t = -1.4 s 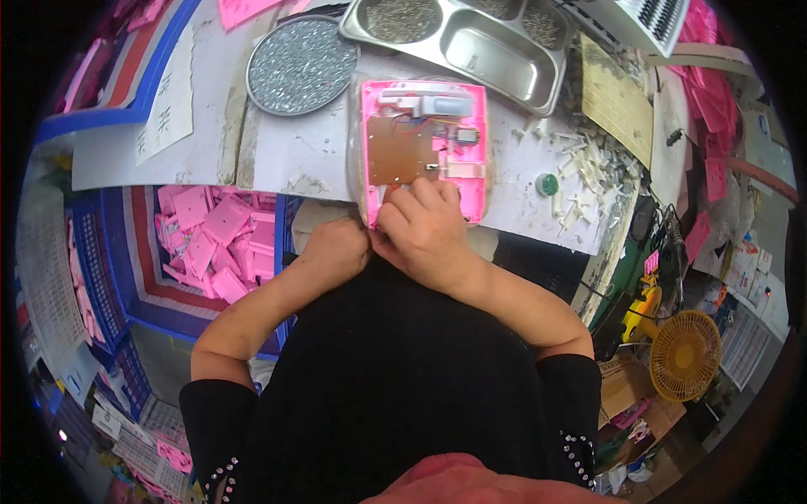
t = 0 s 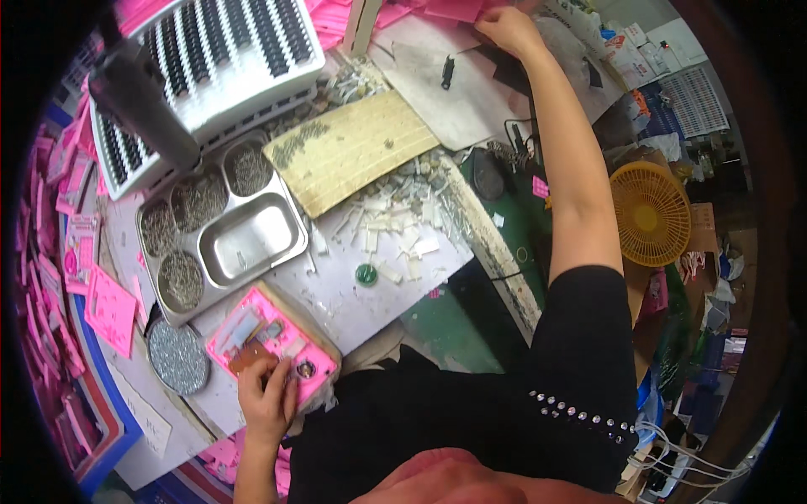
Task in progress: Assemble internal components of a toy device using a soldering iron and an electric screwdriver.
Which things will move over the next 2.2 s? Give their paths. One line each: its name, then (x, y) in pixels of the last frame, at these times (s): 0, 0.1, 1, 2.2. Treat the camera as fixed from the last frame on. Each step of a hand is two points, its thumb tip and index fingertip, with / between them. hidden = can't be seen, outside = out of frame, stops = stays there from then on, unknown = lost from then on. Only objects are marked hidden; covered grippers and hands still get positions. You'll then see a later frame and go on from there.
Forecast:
pink plastic back cover: hidden (506, 18) outside (274, 346)
left hand: (291, 381)/(286, 360) (290, 385)/(284, 363) (278, 389)/(265, 366) (271, 376)/(226, 351)
right hand: (478, 26)/(485, 24) (503, 40)/(507, 37) outside (321, 344)/(295, 309)

